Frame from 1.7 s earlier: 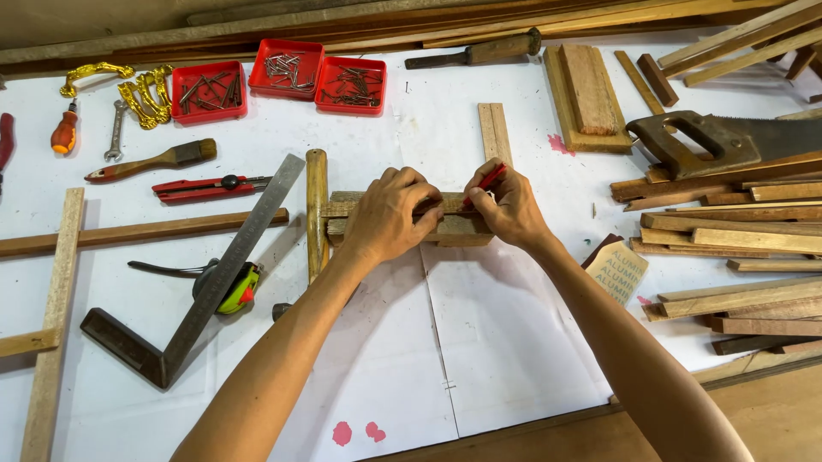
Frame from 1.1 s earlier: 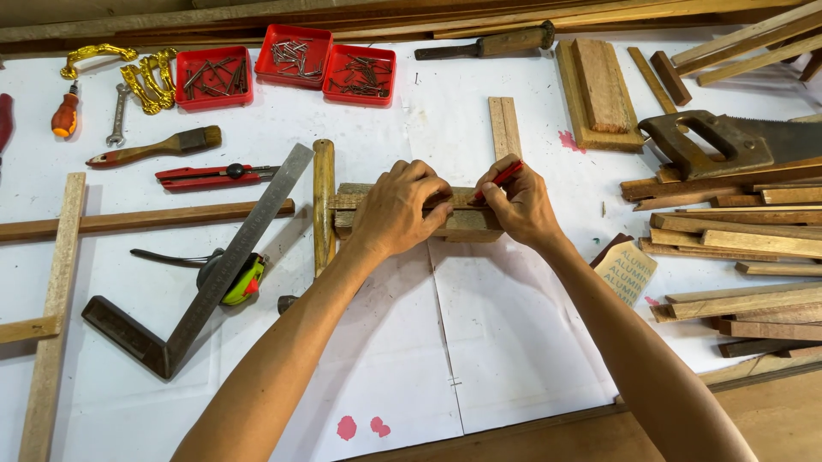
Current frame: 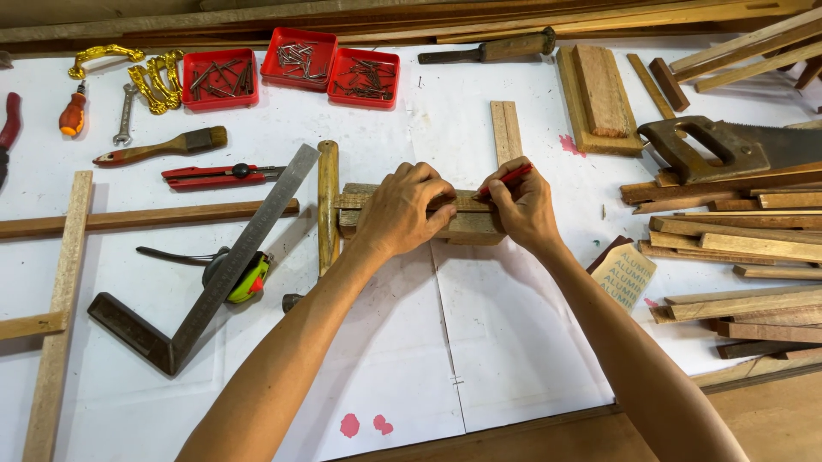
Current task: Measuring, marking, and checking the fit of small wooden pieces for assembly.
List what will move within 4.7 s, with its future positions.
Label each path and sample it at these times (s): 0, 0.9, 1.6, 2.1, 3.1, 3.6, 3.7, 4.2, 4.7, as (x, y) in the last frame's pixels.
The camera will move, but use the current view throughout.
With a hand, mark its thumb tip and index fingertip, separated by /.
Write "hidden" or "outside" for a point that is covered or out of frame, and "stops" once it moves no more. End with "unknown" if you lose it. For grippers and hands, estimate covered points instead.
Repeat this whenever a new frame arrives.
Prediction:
red pencil: (506, 180) (503, 171) (459, 280) stops
short brown wooden strip with saw marks: (419, 201) (420, 202) (413, 205) (454, 218) (540, 178) (531, 163) (530, 162) (526, 165) (522, 172)
left hand: (456, 213)/(446, 200) (453, 213)/(445, 201) (446, 215)/(437, 205) (469, 218)/(462, 209) (516, 190)/(507, 176) (511, 197)/(507, 180) (511, 198)/(507, 180) (510, 199)/(502, 181) (542, 189)/(534, 176)
right hand: (497, 181)/(499, 180) (494, 173)/(496, 170) (465, 267)/(484, 257) (489, 241)/(497, 213) (542, 166)/(541, 163) (530, 148)/(537, 146) (527, 154)/(537, 148) (522, 165)/(531, 154) (597, 209)/(599, 184)

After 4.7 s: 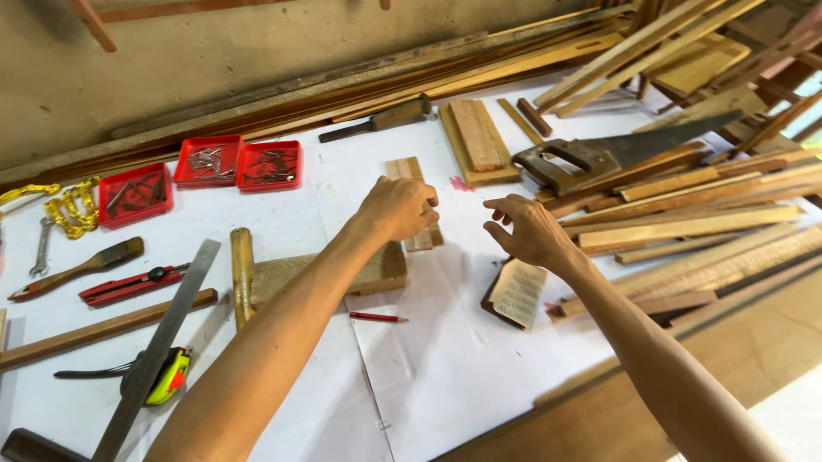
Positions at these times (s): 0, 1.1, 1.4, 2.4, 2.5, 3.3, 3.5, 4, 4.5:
golden-brown wooden strip: (669, 184) (669, 184) (669, 184) (657, 196) (655, 195) (681, 198) (644, 204) (482, 215) (352, 235)
left hand: (436, 220)/(430, 210) (612, 266)/(611, 242) (630, 223)/(617, 212) (610, 199)/(614, 201) (614, 194)/(622, 196) (635, 223)/(630, 197) (607, 233)/(591, 216) (423, 241)/(413, 234) (292, 268)/(291, 254)
right hand: (487, 227)/(485, 206) (686, 268)/(687, 243) (672, 223)/(671, 204) (664, 195)/(665, 193) (672, 190)/(668, 190) (707, 238)/(721, 208) (679, 243)/(687, 216) (518, 262)/(509, 233) (386, 266)/(361, 253)

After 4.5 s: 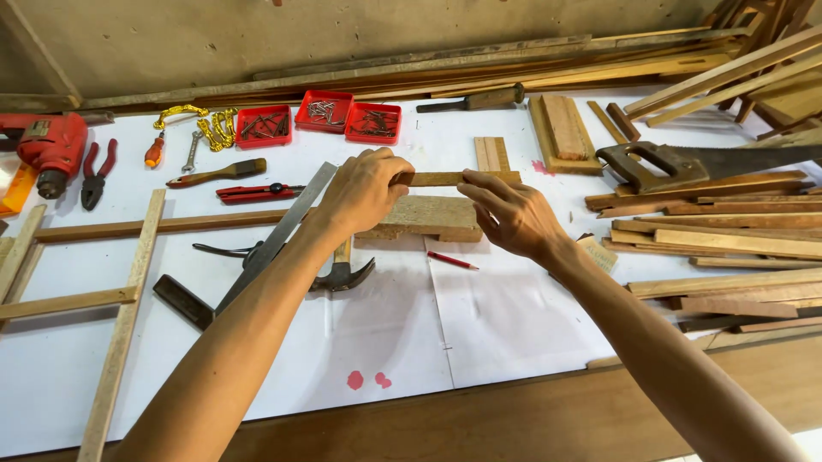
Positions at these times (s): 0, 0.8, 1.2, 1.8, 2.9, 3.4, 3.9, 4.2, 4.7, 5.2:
golden-brown wooden strip: (452, 178) (416, 209) (422, 207) (428, 203) (426, 219) stops
metal try square: (266, 253) (266, 253) (266, 253) (266, 253) (266, 253) (284, 263) (305, 256) (339, 243) (411, 220) (409, 202)
left hand: (406, 189)/(406, 180) (384, 212)/(384, 202) (384, 212)/(386, 203) (392, 208)/(389, 205) (303, 250)/(299, 231) (242, 316)/(233, 294) (231, 323)/(224, 311) (248, 285)/(244, 277) (409, 231)/(382, 223) (429, 203)/(403, 204)
right hand: (477, 206)/(462, 187) (460, 217)/(453, 213) (467, 223)/(463, 205) (473, 227)/(472, 198) (370, 251)/(358, 223) (288, 266)/(260, 262) (283, 280)/(268, 258) (327, 262)/(340, 235) (426, 239)/(434, 211) (441, 213)/(440, 191)

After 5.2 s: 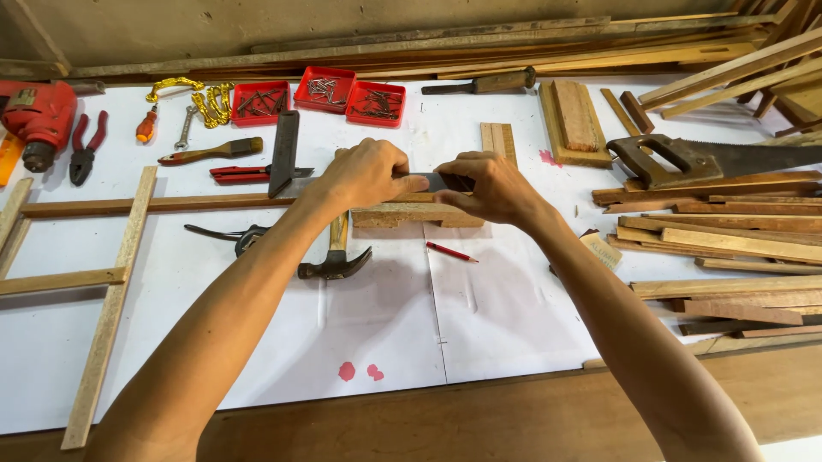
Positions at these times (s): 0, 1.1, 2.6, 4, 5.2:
red pencil: (451, 253) (451, 253) (477, 200) (493, 182) (411, 204)
metal try square: (405, 184) (389, 191) (388, 193) (390, 193) (392, 153)
left hand: (425, 187)/(397, 186) (413, 194)/(391, 191) (411, 196)/(395, 191) (415, 195)/(400, 187) (388, 164)/(377, 181)
right hand: (438, 198)/(438, 174) (456, 187)/(455, 182) (467, 217)/(467, 219) (477, 186)/(478, 185) (386, 196)/(384, 203)

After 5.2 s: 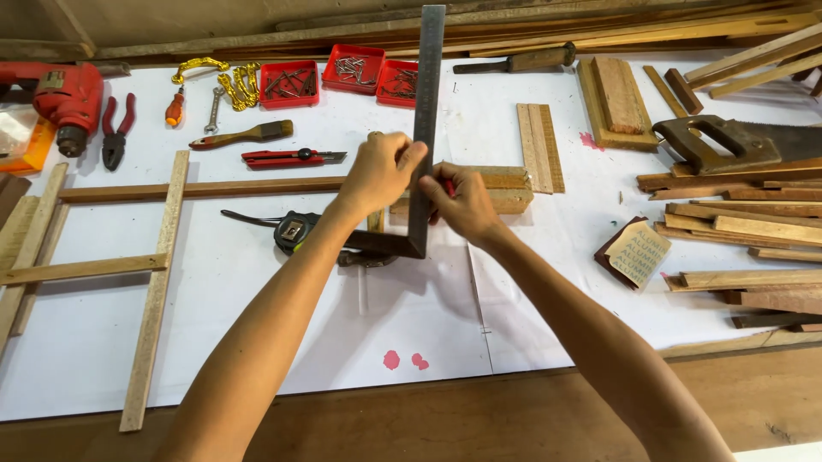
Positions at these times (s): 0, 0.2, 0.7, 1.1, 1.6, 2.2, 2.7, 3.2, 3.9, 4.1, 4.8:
red pencil: (448, 187) (462, 169) (513, 131) (514, 160) (514, 158) (514, 156) (518, 168) (562, 151) (521, 150) (517, 154) (518, 165)
metal try square: (425, 135) (436, 121) (466, 105) (472, 117) (474, 119) (477, 126) stops
left hand: (426, 146)/(412, 164) (438, 211)/(423, 220) (477, 163)/(462, 178) (478, 166)/(460, 174) (475, 165)/(455, 172) (479, 167)/(461, 173) (479, 170)/(458, 182) (482, 171)/(460, 182) (484, 169)/(462, 182) (484, 170)/(461, 184) (485, 167)/(461, 176)
right hand: (423, 179)/(420, 187) (438, 155)/(436, 167) (480, 126)/(478, 130) (494, 181)/(490, 164) (497, 176)/(490, 165) (498, 180)/(492, 167) (501, 180)/(493, 160) (549, 129)/(522, 135) (505, 155)/(506, 158) (499, 156)/(505, 158) (498, 170)/(501, 167)

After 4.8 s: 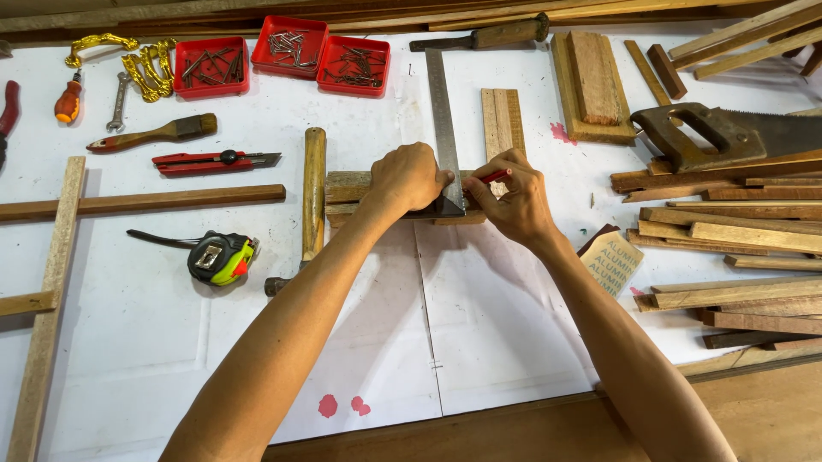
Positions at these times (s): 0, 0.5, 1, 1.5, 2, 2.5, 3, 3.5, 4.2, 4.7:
red pencil: (491, 178) (489, 163) (488, 145) (481, 190) (488, 158) (491, 134) (497, 182) (453, 291) stops
metal try square: (444, 133) (445, 134) (444, 135) (445, 134) (446, 134) (445, 133) (445, 133) (437, 120) (301, 122) (164, 246)
left hand: (454, 177)/(427, 186) (453, 178)/(427, 190) (455, 182)/(426, 187) (455, 178)/(427, 184) (456, 180)/(427, 187) (454, 179)/(427, 188) (451, 180)/(428, 195) (447, 177)/(428, 190) (338, 191)/(338, 195) (186, 293)/(184, 310)
right hand: (468, 184)/(472, 180) (468, 175)/(472, 177) (468, 151)/(474, 156) (460, 190)/(469, 190) (473, 158)/(477, 169) (471, 134)/(477, 140) (478, 192)/(484, 159) (475, 211)/(472, 180) (355, 250)/(342, 183) (197, 339)/(184, 282)

